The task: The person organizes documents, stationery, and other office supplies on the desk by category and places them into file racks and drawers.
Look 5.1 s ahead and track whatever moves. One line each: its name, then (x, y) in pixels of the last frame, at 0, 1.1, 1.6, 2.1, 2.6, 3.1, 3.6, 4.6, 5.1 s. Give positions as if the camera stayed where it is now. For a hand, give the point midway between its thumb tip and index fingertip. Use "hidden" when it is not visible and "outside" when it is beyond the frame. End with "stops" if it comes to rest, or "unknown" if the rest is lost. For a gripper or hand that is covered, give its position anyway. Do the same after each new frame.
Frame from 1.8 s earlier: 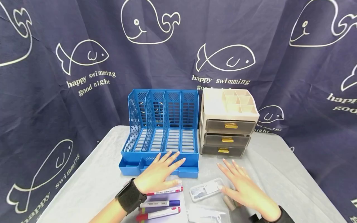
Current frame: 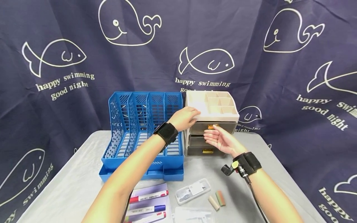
top translucent gray drawer with gold handle: (213, 127) (213, 127) (213, 129) (215, 133) (216, 137) (218, 141) stops
orange and green eraser: (220, 198) (220, 198) (220, 198) (220, 198) (220, 198) (220, 198) (220, 198) (217, 192) (218, 191)
right hand: (209, 129) (207, 127) (208, 130) (208, 135) (210, 141) (212, 146) (209, 158) (220, 194) (219, 197)

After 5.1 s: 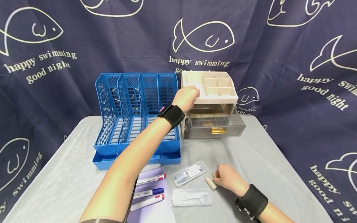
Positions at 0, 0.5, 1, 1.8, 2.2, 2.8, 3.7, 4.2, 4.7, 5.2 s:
orange and green eraser: (215, 175) (215, 170) (213, 154) (207, 118) (207, 120) (208, 121) stops
right hand: (216, 181) (216, 173) (214, 157) (209, 118) (208, 120) (210, 123) (212, 117) (212, 138) (213, 168) (215, 188)

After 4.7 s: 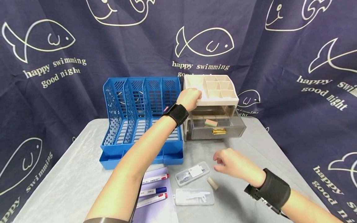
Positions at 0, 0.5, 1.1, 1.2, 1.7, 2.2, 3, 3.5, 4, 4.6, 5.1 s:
beige eraser: (213, 183) (213, 183) (210, 184) (210, 184) (210, 184) (208, 182) (210, 164) (209, 141) (208, 118) (211, 114) (212, 118)
right hand: (213, 167) (216, 186) (214, 193) (213, 193) (212, 190) (209, 187) (215, 170) (220, 147) (222, 124) (223, 120) (222, 122)

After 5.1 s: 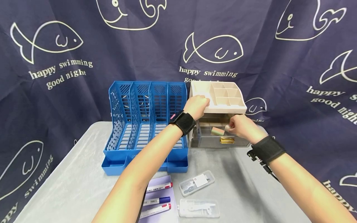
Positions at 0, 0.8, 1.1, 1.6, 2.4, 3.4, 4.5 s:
top translucent gray drawer with gold handle: (225, 137) (225, 137) (225, 137) (225, 137) (224, 137) (219, 127) (219, 120)
beige eraser: (228, 129) (232, 133) (233, 135) (233, 135) (233, 135) (233, 135) hidden
right hand: (230, 130) (229, 131) (226, 128) (222, 148) (224, 146) (220, 131) (216, 123)

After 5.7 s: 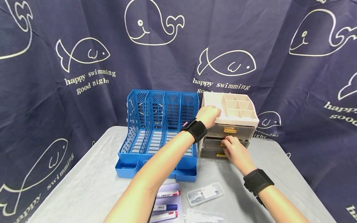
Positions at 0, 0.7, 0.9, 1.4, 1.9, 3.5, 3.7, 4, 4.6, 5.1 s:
middle translucent gray drawer with gold handle: (224, 145) (225, 145) (225, 145) (225, 146) (226, 149) (229, 159) stops
right hand: (223, 147) (224, 147) (224, 147) (224, 148) (224, 154) (227, 168) (226, 169) (214, 179) (199, 218) (200, 222)

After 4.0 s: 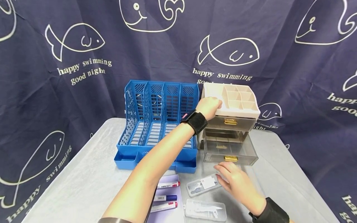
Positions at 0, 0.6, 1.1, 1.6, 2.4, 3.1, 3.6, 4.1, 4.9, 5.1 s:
clear plastic case with white compass: (205, 210) (205, 210) (201, 208) (201, 208) (206, 196) (217, 171) (224, 153) (228, 141) (221, 143) (221, 143)
right hand: (215, 173) (199, 210) (200, 214) (200, 214) (207, 200) (218, 174) (226, 154) (230, 142) (223, 143) (223, 144)

